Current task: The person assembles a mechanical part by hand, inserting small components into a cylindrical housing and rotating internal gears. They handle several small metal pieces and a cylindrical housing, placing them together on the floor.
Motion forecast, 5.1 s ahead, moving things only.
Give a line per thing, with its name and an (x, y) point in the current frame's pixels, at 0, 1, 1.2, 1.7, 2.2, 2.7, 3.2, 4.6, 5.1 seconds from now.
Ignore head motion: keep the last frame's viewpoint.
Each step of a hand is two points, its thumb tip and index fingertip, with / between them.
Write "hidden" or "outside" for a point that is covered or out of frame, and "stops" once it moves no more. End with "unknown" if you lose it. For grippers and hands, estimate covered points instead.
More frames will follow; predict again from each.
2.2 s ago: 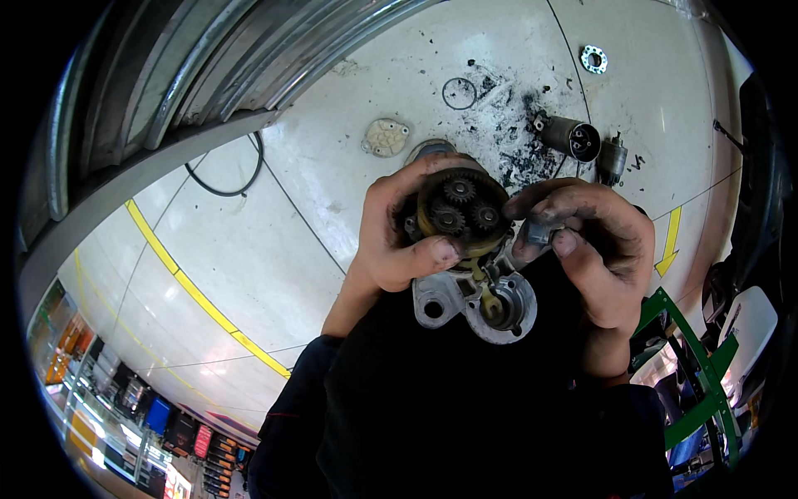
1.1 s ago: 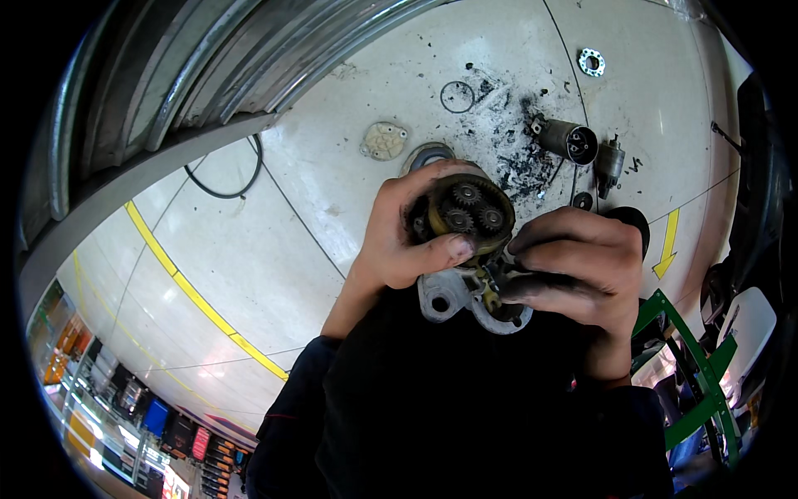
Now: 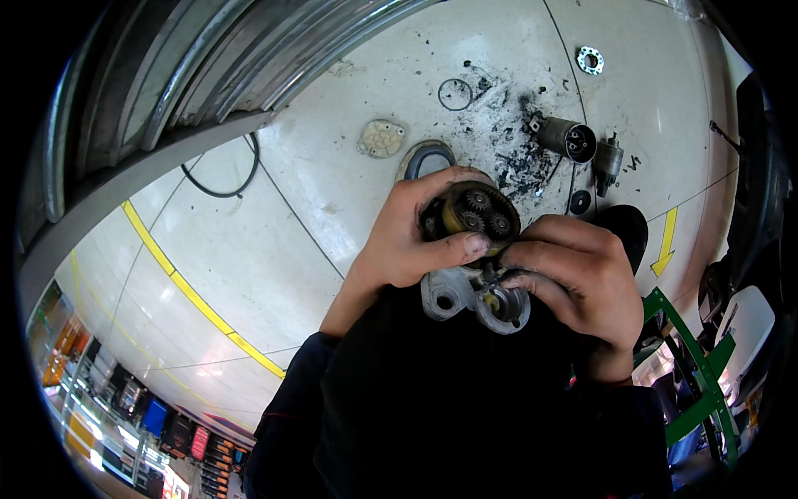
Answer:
starter drive housing with planetary gears: (475, 247) (475, 247) (473, 245) (478, 251) (484, 256) (445, 202) (470, 231) (496, 256) (491, 250)
left hand: (487, 246)/(490, 194) (479, 202)/(501, 193) (474, 200)/(500, 195) (480, 217)/(504, 203) (487, 240)/(502, 204) (371, 148)/(450, 132) (394, 191)/(458, 168) (475, 324)/(497, 172) (482, 306)/(459, 171)
right hand: (513, 287)/(513, 259) (506, 259)/(518, 245) (500, 258)/(510, 246) (505, 274)/(512, 257) (505, 290)/(502, 277) (471, 308)/(517, 163) (478, 349)/(521, 160) (473, 353)/(510, 179) (457, 344)/(512, 178)

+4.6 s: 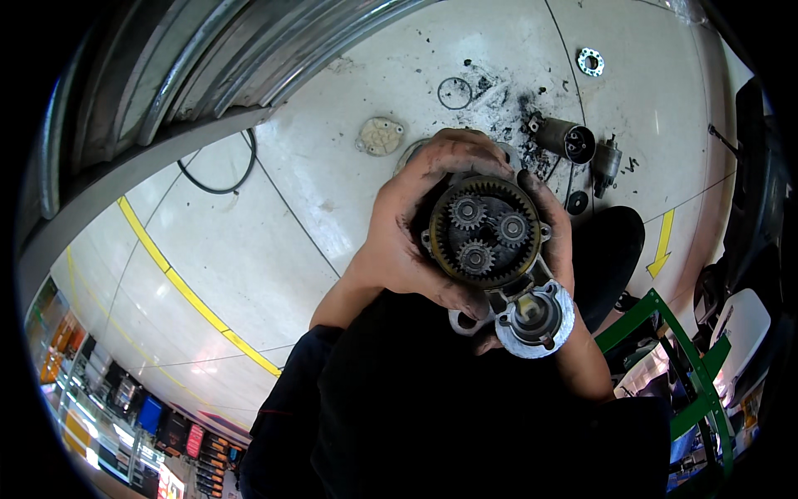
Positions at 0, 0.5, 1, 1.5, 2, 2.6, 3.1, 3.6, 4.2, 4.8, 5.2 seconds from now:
starter drive housing with planetary gears: (496, 256) (492, 249) (492, 231) (502, 255) (507, 252) (510, 254) (490, 236) (496, 237) (504, 267) (512, 284) (509, 303)
left hand: (475, 324)/(499, 172) (482, 306)/(460, 169) (445, 236)/(477, 122) (443, 266)/(494, 231) (444, 329)/(498, 230) (444, 338)/(492, 236) (485, 268)/(465, 164) (481, 252)/(476, 151) (504, 284)/(524, 203) (488, 313)/(543, 227) (466, 319)/(553, 291)
right hand: (472, 353)/(510, 179) (456, 344)/(513, 178) (487, 327)/(501, 174) (481, 350)/(513, 183) (494, 344)/(526, 170) (541, 327)/(493, 184) (467, 299)/(499, 164) (475, 300)/(494, 174) (478, 317)/(513, 181) (516, 334)/(493, 223) (525, 348)/(496, 241)

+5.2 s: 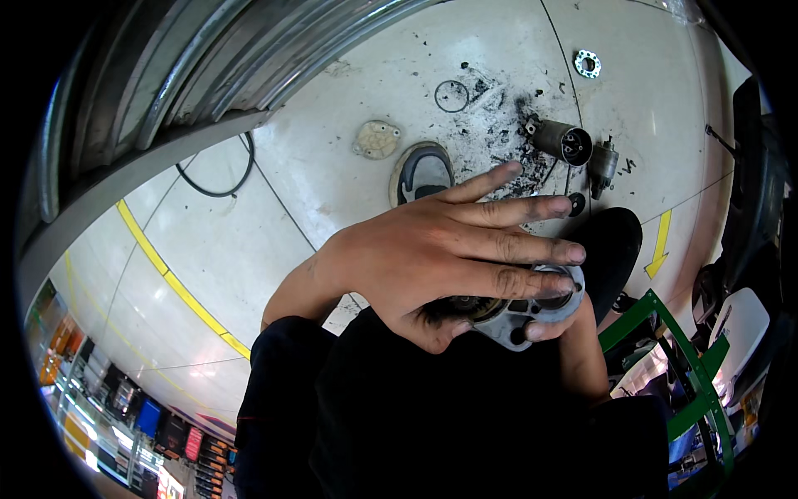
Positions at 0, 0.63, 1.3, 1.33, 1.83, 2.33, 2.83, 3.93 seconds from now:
starter drive housing with planetary gears: (505, 306) (511, 206) (458, 195) (460, 196) (470, 189) (497, 216) (486, 217) (482, 222)
cylindrical metal motor housing: (562, 142) (562, 142) (562, 142) (562, 142) (566, 141) (588, 168) (571, 177) (592, 198)
left hand: (462, 322)/(549, 294) (468, 247)/(468, 121) (431, 160)/(463, 156) (437, 162)/(467, 160) (443, 148)/(477, 159) (492, 187)/(500, 178) (479, 181)/(501, 178) (470, 187)/(500, 184)
right hand: (522, 350)/(492, 244) (517, 245)/(522, 158) (544, 207)/(545, 180) (558, 197)/(555, 182) (552, 147)/(587, 127) (625, 168)/(608, 137) (613, 167)/(576, 138) (612, 181)/(575, 168)

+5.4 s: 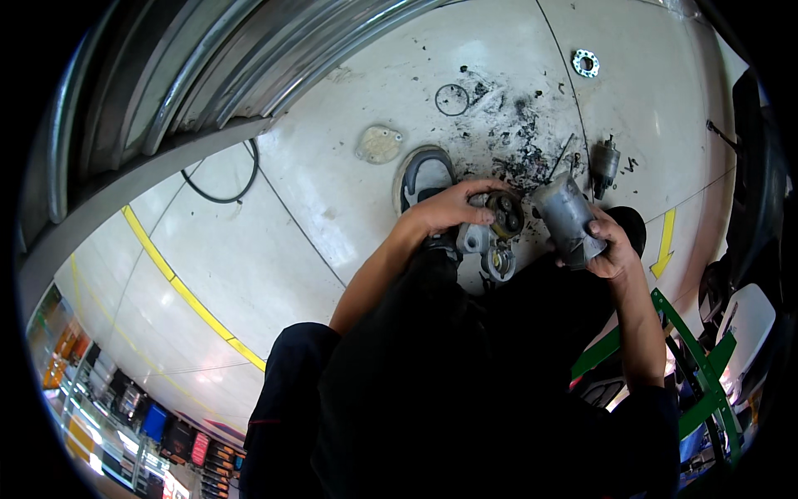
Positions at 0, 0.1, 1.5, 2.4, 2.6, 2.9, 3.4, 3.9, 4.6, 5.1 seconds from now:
starter drive housing with planetary gears: (495, 232) (496, 235) (495, 245) (493, 239) (500, 235) (471, 232) (476, 233) (476, 233) (485, 220) (499, 175)
cylindrical metal motor housing: (569, 221) (570, 224) (533, 233) (525, 220) (528, 205) (516, 184) (505, 180) (502, 173) (509, 179) (497, 127)
left hand: (496, 222)/(513, 194) (498, 234)/(514, 197) (501, 256)/(517, 202) (503, 246)/(510, 198) (507, 234)/(506, 191) (475, 201)/(496, 188) (474, 218)/(473, 178) (473, 213)/(480, 176) (493, 226)/(483, 167) (497, 179)/(471, 120)
right hand: (593, 228)/(557, 197) (594, 236)/(557, 202) (563, 262)/(539, 213) (536, 226)/(549, 193) (536, 182)/(545, 166) (550, 155)/(511, 142) (544, 141)/(507, 129) (505, 173)/(506, 122) (490, 200)/(521, 155) (488, 192)/(523, 130)

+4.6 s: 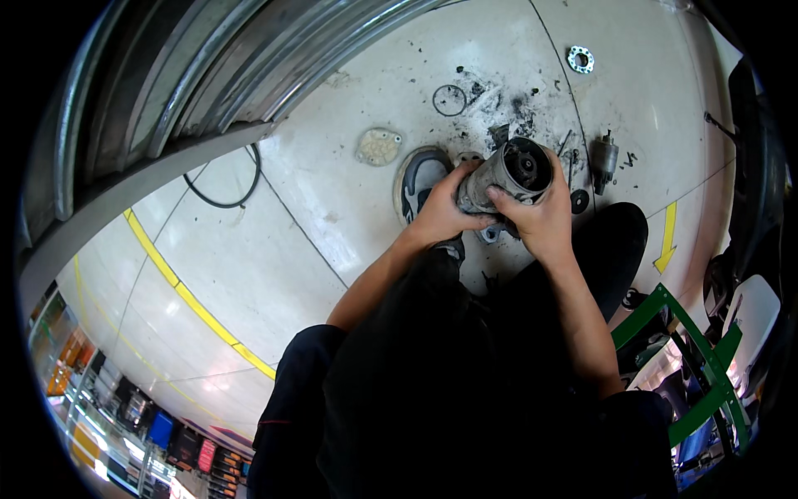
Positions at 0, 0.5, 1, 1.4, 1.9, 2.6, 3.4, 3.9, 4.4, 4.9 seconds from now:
starter drive housing with planetary gears: (486, 218) (498, 173) (464, 145) (458, 144) (454, 145) (483, 154) (486, 149) (480, 149) (480, 149) (464, 139)
cylindrical metal motor housing: (507, 176) (493, 125) (506, 159) (492, 159) (485, 164) (468, 176) (467, 179) (463, 179) (465, 178) (474, 175)
round perforated brush holder plate: (580, 59) (580, 59) (580, 59) (580, 59) (580, 59) (580, 59) (627, 82) (670, 119) (708, 129) (549, 160)
left hand: (494, 224)/(482, 166) (496, 176)/(468, 120) (477, 181)/(472, 126) (402, 174)/(389, 123) (392, 172)/(377, 126) (481, 212)/(463, 145) (476, 223)/(459, 155) (474, 219)/(453, 156) (479, 218)/(456, 156) (484, 212)/(470, 140)
right hand: (489, 197)/(518, 152) (487, 190)/(520, 126) (477, 182)/(496, 149) (468, 186)/(490, 142) (468, 183)/(491, 137) (577, 107)/(582, 97) (607, 99)/(634, 49) (629, 174)/(703, 80) (761, 191)/(668, 59) (539, 199)/(561, 122)

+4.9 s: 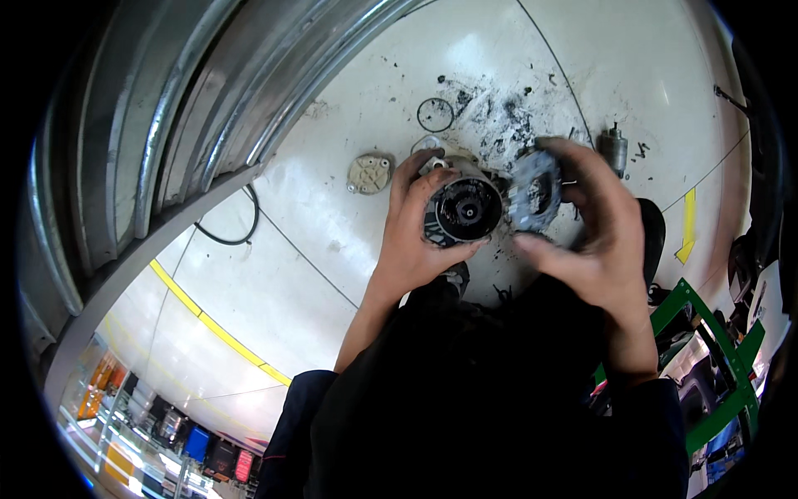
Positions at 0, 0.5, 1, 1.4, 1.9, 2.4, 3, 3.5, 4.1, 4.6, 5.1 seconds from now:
starter drive housing with planetary gears: (446, 165) (451, 156) (450, 155) (435, 153) (436, 147) (445, 158) (449, 160) (450, 155) (448, 156) (454, 154) (451, 150)
cylindrical metal motor housing: (461, 203) (455, 204) (461, 206) (458, 194) (459, 190) (477, 202) (490, 210) (489, 204) (473, 211) (486, 207) (479, 206)
round perforated brush holder plate: (535, 191) (464, 204) (470, 206) (464, 196) (462, 193) (487, 214) (502, 224) (499, 218) (480, 225) (495, 223) (485, 222)
left hand: (478, 240)/(452, 167) (480, 235)/(445, 158) (484, 239)/(449, 163) (461, 238)/(413, 145) (443, 203)/(436, 150) (474, 218)/(435, 146) (490, 248)/(458, 157) (488, 239)/(454, 157) (465, 234)/(449, 184) (480, 236)/(480, 187) (476, 224)/(480, 185)
right hand: (525, 239)/(547, 142) (479, 243)/(476, 170) (483, 243)/(473, 173) (473, 240)/(465, 158) (485, 197)/(476, 158) (492, 198)/(491, 176) (515, 208)/(490, 189) (511, 203)/(491, 182) (477, 210)/(485, 193) (497, 215)/(491, 189) (482, 218)/(485, 182)

